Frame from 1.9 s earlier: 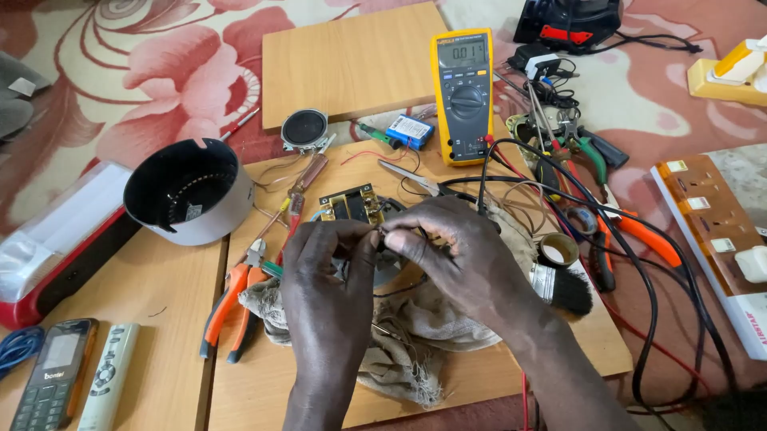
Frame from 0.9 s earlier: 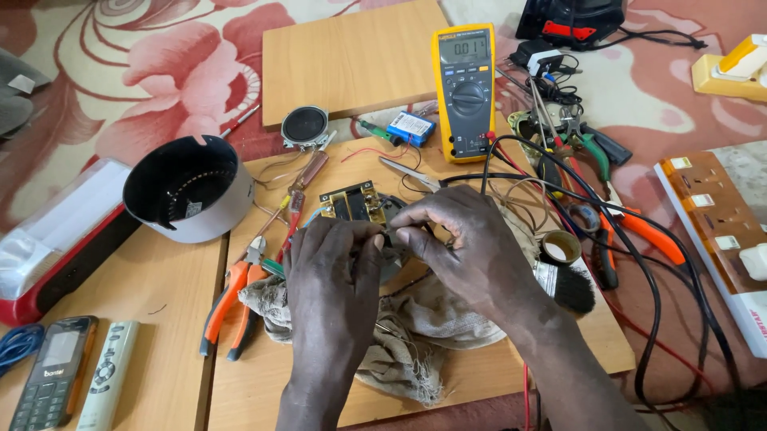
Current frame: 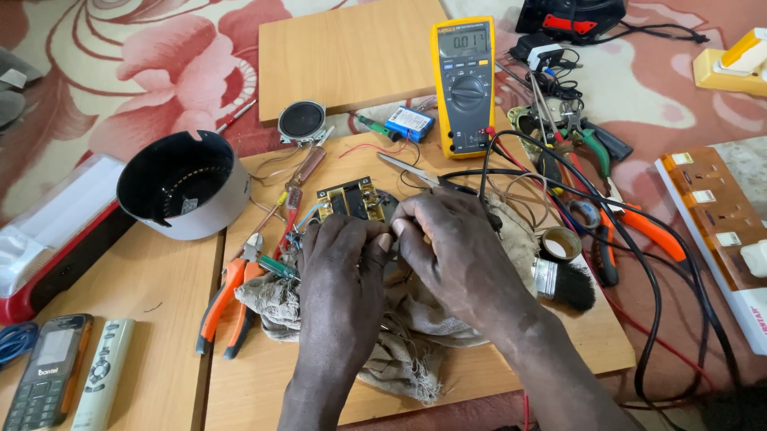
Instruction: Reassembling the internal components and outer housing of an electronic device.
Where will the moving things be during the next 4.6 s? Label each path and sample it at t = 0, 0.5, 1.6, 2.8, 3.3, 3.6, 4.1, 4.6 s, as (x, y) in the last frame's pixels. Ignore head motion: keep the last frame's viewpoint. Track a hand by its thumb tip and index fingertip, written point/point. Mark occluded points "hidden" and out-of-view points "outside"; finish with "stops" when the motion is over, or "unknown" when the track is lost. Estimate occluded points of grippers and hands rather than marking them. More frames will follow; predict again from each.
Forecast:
thin beige wire: hidden hidden (412, 250) (399, 253) (385, 232) (383, 231) (385, 224) hidden
left hand: (388, 243)/(387, 237) (386, 242)/(385, 237) (342, 222)/(353, 214) (384, 248)/(379, 216) (367, 258)/(358, 217) (372, 260)/(370, 234) (378, 246)/(382, 242) (371, 234)/(376, 228)
right hand: (404, 232)/(405, 226) (397, 234)/(398, 231) (487, 166)/(485, 159) (403, 221)/(413, 215) (398, 237)/(399, 227) (399, 234)/(400, 225) (397, 232)/(402, 218) (409, 249)/(390, 227)

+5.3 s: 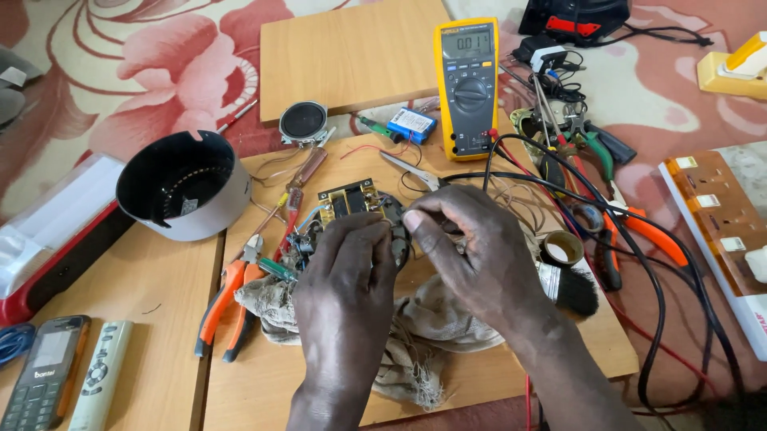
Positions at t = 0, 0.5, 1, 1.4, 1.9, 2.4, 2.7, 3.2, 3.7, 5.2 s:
thin beige wire: hidden (393, 217) (398, 221) (393, 214) (386, 205) (387, 231) (423, 236) (533, 181) stops
small black connector with twisted wires: hidden hidden hidden hidden hidden (373, 237) (373, 238) (375, 239) hidden (388, 251)
left hand: (385, 244)/(383, 230) (389, 245)/(387, 228) (370, 264)/(379, 221) (370, 260)/(376, 210) (374, 265)/(373, 190) (348, 235)/(347, 223) (347, 229)/(354, 217) (360, 235)/(359, 223) (376, 242)/(377, 241) (374, 245)/(388, 252)
right hand: (415, 222)/(414, 220) (402, 232)/(399, 234) (409, 239)/(416, 224) (401, 226)/(402, 219) (402, 225)/(399, 217) (405, 214)/(406, 221) (427, 201)/(418, 228) (393, 248)/(384, 221) (394, 235)/(391, 228) (398, 248)/(392, 239)

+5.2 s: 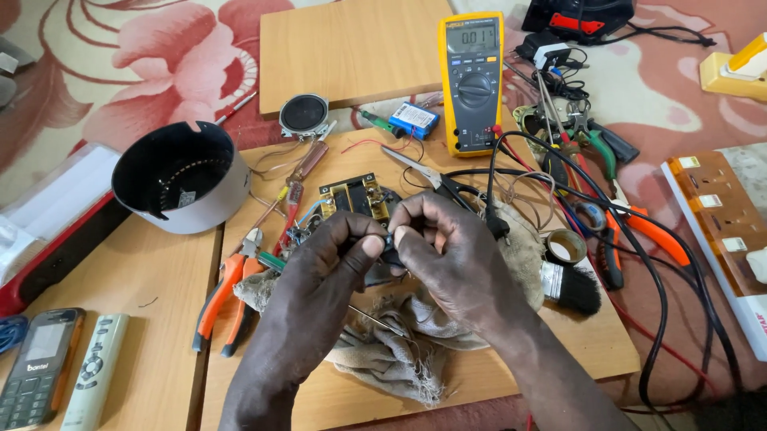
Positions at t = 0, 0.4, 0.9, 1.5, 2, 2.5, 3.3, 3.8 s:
small black connector with twisted wires: (389, 248) (396, 245) (377, 237) (365, 239) (367, 236) (340, 189) (336, 213) (311, 193)
left hand: (376, 243)/(389, 249) (375, 240)/(387, 244) (357, 228)/(358, 222) (378, 246)/(354, 225) (380, 240)/(353, 219) (327, 216)/(312, 202) (336, 231)/(323, 204) (306, 220)/(296, 197)
right hand: (399, 245)/(393, 236) (404, 235)/(399, 231) (398, 246)/(393, 226) (390, 243)/(394, 231) (399, 236)/(397, 226) (423, 202)/(424, 190) (419, 217)/(423, 201) (417, 223)/(417, 207)

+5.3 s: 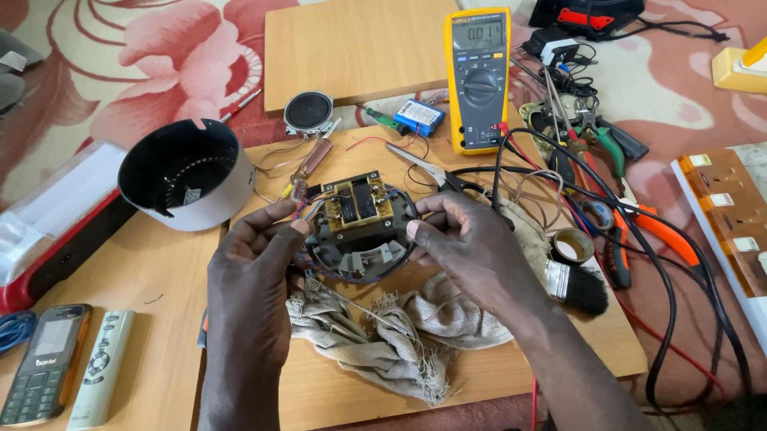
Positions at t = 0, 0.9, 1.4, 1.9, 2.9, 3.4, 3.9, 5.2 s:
small black connector with twisted wires: (312, 193) (319, 188) (315, 251) (371, 250) (332, 243) (342, 257) (344, 257) (349, 266)
left hand: (300, 230)/(292, 207) (312, 230)/(298, 206) (360, 247)/(344, 254) (394, 270)/(377, 243) (348, 267)/(338, 258) (341, 288)/(332, 285) (342, 291)/(331, 291) (338, 288)/(337, 288)
right hand: (413, 236)/(413, 213) (416, 250)/(417, 196) (413, 250)/(416, 233) (415, 253)/(407, 240) (413, 251)/(411, 238) stops

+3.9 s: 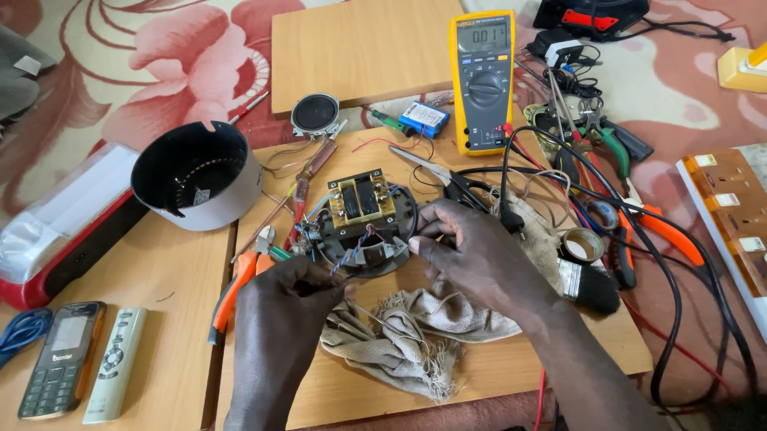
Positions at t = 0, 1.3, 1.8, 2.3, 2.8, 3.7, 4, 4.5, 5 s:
small black connector with twisted wires: (350, 257) (355, 267) hidden hidden hidden (375, 256) stops
left hand: (348, 291)/(337, 290) (345, 288)/(343, 288) (334, 281)/(344, 282) (351, 282)/(349, 276) (348, 284)/(348, 278) (344, 279)/(336, 260) (371, 279)/(360, 275) (383, 302)/(378, 284) (365, 282)/(365, 271)
right hand: (416, 253)/(416, 238) (416, 255)/(417, 235) (398, 243)/(400, 228) (392, 259)/(410, 260) (378, 257)/(398, 259) (391, 277)/(393, 266) (394, 267)/(397, 255) (399, 263)/(402, 250) (392, 268)/(392, 255)

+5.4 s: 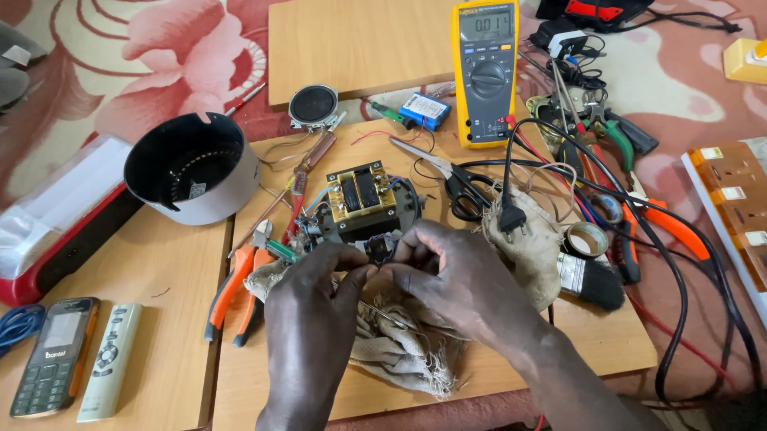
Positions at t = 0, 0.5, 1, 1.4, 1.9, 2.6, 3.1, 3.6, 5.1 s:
left hand: (366, 277)/(361, 268) (350, 282)/(352, 276) (367, 272)/(362, 272) (362, 266)/(346, 264) (360, 265)/(345, 267) (365, 275)/(349, 271) (352, 276)/(343, 274) (361, 274)/(353, 270) (355, 273)/(344, 246)
right hand: (396, 279)/(401, 271) (395, 266)/(397, 253) (399, 274)/(390, 234) (393, 270)/(386, 229) (393, 258)/(388, 231) (393, 264)/(387, 232) (390, 264)/(387, 232) (391, 271)/(389, 233) (389, 261)/(389, 234)

